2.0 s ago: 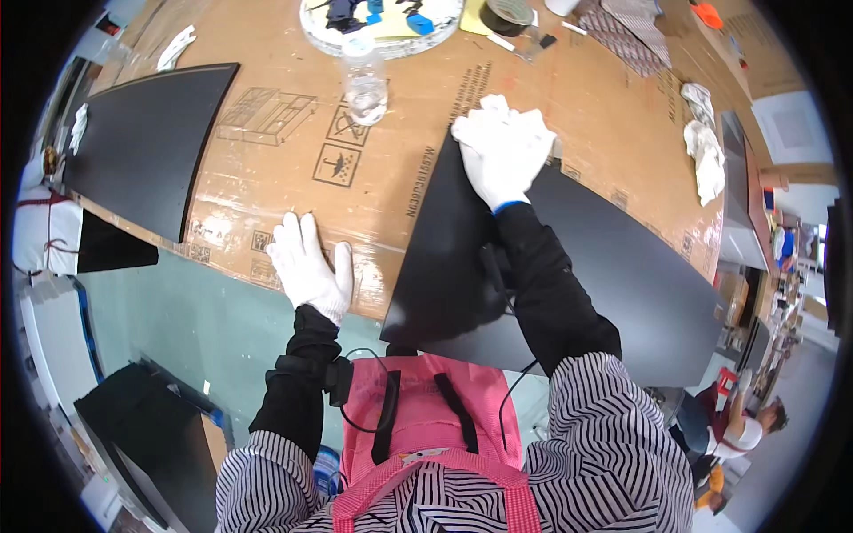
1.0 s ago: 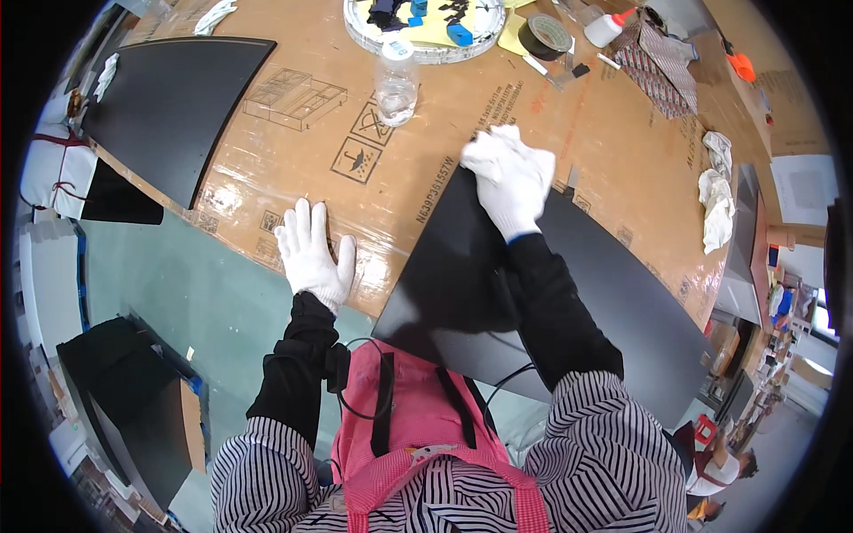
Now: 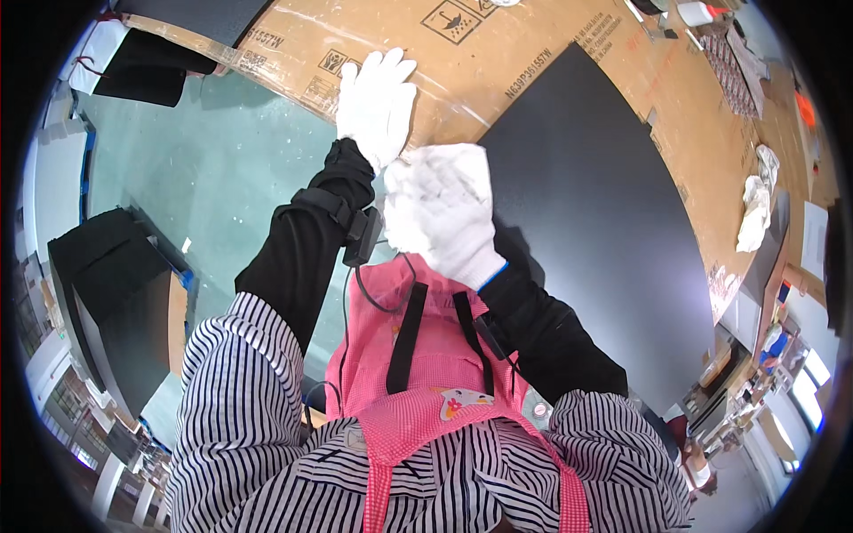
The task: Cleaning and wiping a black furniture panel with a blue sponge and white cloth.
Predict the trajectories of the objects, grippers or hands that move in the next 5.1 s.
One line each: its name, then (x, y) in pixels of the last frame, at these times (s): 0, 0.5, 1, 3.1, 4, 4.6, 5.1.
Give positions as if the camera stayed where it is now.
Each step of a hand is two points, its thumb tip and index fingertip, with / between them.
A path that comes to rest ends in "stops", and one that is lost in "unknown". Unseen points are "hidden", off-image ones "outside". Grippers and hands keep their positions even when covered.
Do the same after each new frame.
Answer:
white wiping cloth: (429, 187) (475, 190) (507, 234) (462, 156) (421, 324) (457, 217) (587, 344)
left hand: (407, 88)/(405, 63) (419, 93)/(418, 62) (422, 97)/(415, 60) (402, 108)/(403, 73) (395, 98)/(397, 66) (407, 94)/(407, 64) (415, 99)/(416, 68)
right hand: (407, 223)/(397, 188) (459, 186)/(449, 182) (472, 248)/(479, 206) (466, 146)/(479, 122) (426, 321)/(411, 312) (446, 234)/(457, 197) (566, 359)/(583, 347)

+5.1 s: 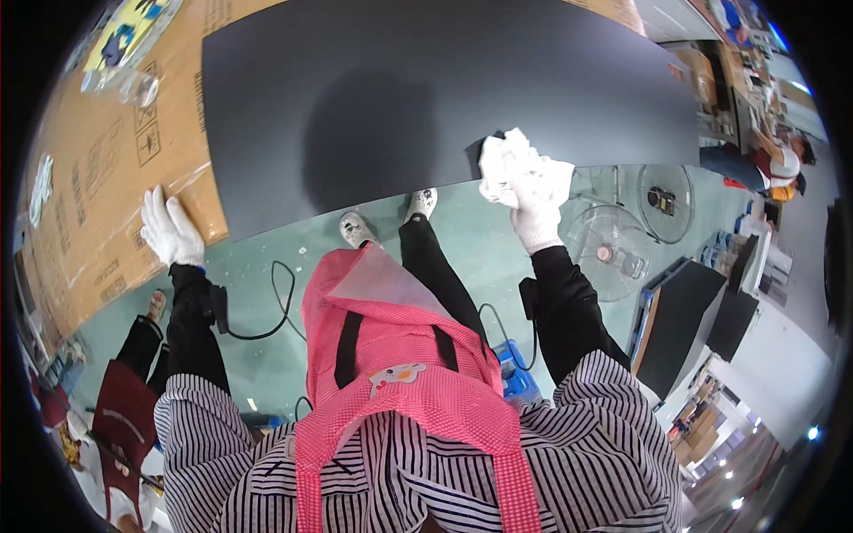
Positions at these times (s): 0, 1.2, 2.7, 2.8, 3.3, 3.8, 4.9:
white wiping cloth: (517, 167) (634, 156) (517, 8) (562, 1) (665, 57) (622, 253) (508, 244)
left hand: (172, 200)/(156, 187) (185, 230)/(165, 195) (378, 89)/(354, 59) (382, 90)/(356, 58) (378, 87)/(355, 54) (441, 88)/(412, 57) outside
right hand: (515, 199)/(514, 174) (626, 171)/(642, 148) (514, 18)/(514, 13) (556, 7)/outside (664, 55)/(662, 45) (625, 225)/(614, 226) (509, 239)/(493, 217)

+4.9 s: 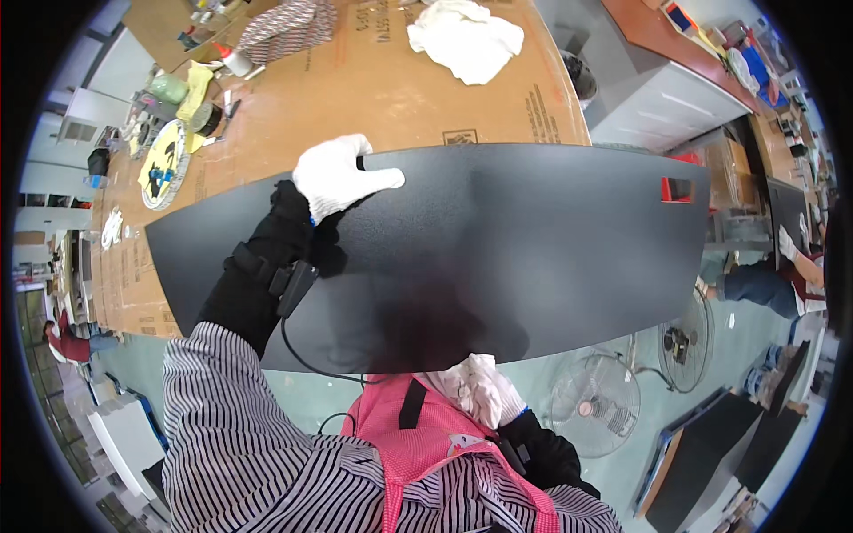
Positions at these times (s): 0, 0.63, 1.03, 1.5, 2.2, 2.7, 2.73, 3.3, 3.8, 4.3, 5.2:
long black furniture panel with rectangular cutout: (460, 253) (450, 166) (411, 217) (396, 273) (473, 215) (534, 191) (535, 192) (533, 197) (511, 220) (493, 219) (314, 226)
white wiping cloth: (469, 386) (456, 266) (533, 349) (719, 350) (648, 232) (773, 181) (776, 181) (779, 188) (749, 214) (736, 208) (134, 289)
left hand: (393, 181)/(360, 157) (337, 163)/(272, 146) (358, 235)/(287, 224) (365, 322)/(266, 268) (313, 250)/(213, 192) (313, 258)/(198, 186) (321, 254)/(206, 180) (319, 263)/(214, 191) (282, 299)/(189, 261) (311, 290)/(213, 230) (114, 321)/(123, 276)
right hand: (470, 383)/(464, 363) (447, 248)/(443, 260) (539, 341)/(512, 330) (768, 344)/(754, 297) (613, 233)/(616, 232) (778, 171)/(778, 157) (786, 179)/(787, 166) (775, 181)/(778, 162) (735, 206)/(738, 198) (729, 197)/(738, 166) (134, 298)/(124, 289)

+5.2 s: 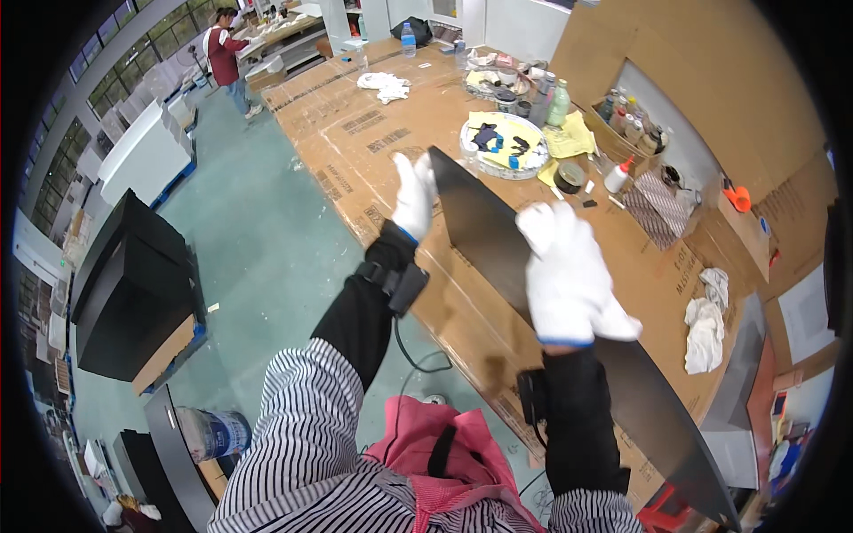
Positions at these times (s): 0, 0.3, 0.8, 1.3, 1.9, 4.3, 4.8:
long black furniture panel with rectangular cutout: (606, 357) (613, 337) (622, 348) (619, 331) (623, 357) (610, 475) (610, 475)
white wiping cloth: (560, 247) (491, 152) (543, 188) (492, 143) (731, 420) (696, 478) (681, 497)
left hand: (394, 152)/(441, 150) (429, 144)/(465, 147) (443, 147)/(460, 148) (439, 146)/(463, 147) (570, 250)/(547, 299) (607, 420)/(627, 398) (608, 420)/(626, 400)
right hand: (545, 244)/(542, 221) (458, 141)/(455, 133) (509, 172)/(500, 157) (463, 148)/(465, 126) (721, 409)/(741, 395) (700, 468)/(700, 465) (680, 491)/(680, 491)

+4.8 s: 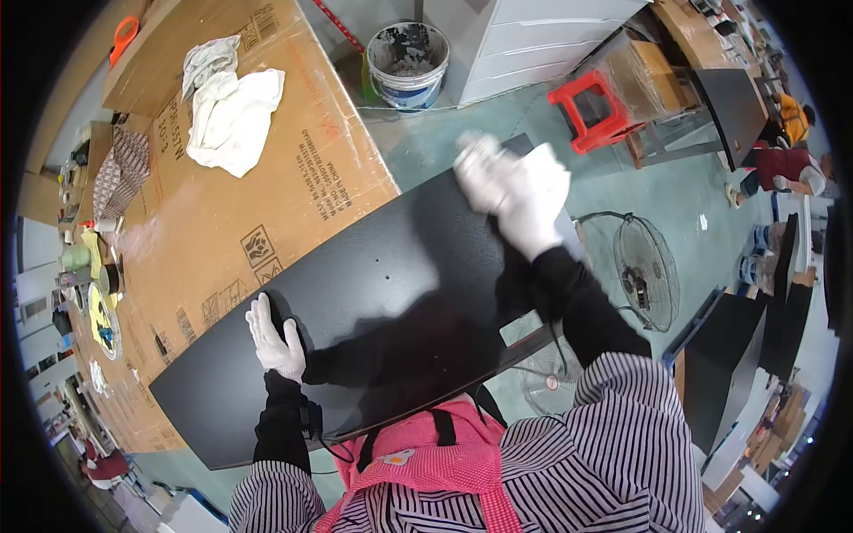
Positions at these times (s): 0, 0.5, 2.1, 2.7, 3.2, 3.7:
white wiping cloth: (513, 176) (530, 197) (561, 173) (553, 163) (552, 161) (542, 162)
right hand: (492, 179)/(499, 174) (542, 204)/(550, 186) (543, 151)/(540, 138) (532, 143)/(531, 130) (530, 144)/(526, 135) (517, 143)/(515, 132)

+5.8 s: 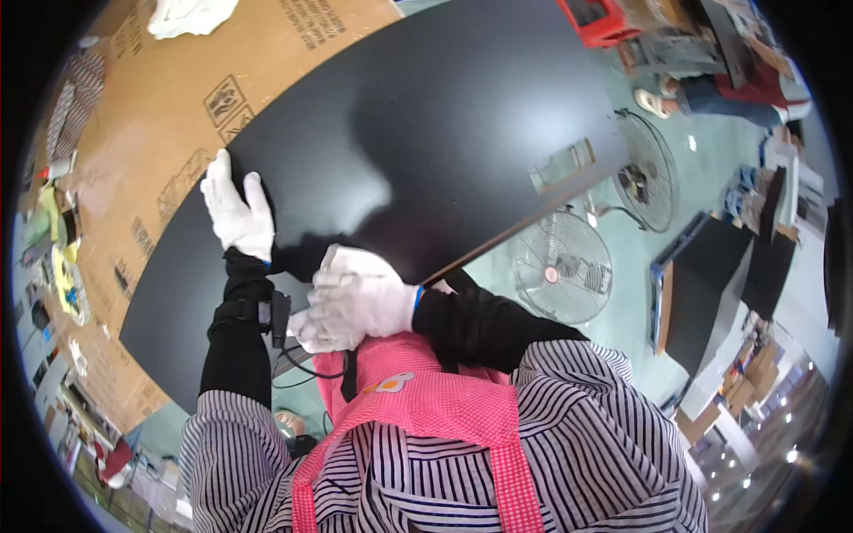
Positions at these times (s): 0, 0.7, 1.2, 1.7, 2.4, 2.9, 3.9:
white wiping cloth: (340, 296) (376, 286) (545, 119) (366, 136) (193, 346) (408, 51) (151, 282)
left hand: (251, 175)/(223, 151) (251, 168)/(224, 145) (259, 167)/(226, 147) (207, 335)/(209, 313) (195, 375)/(184, 364) (188, 349)/(166, 349) (155, 381)/(148, 382)
right hand: (341, 284)/(339, 279) (369, 288)/(368, 282) (525, 123)/(532, 101) (399, 93)/(385, 87) (209, 353)/(191, 342) (390, 66)/(401, 52) (146, 278)/(143, 270)

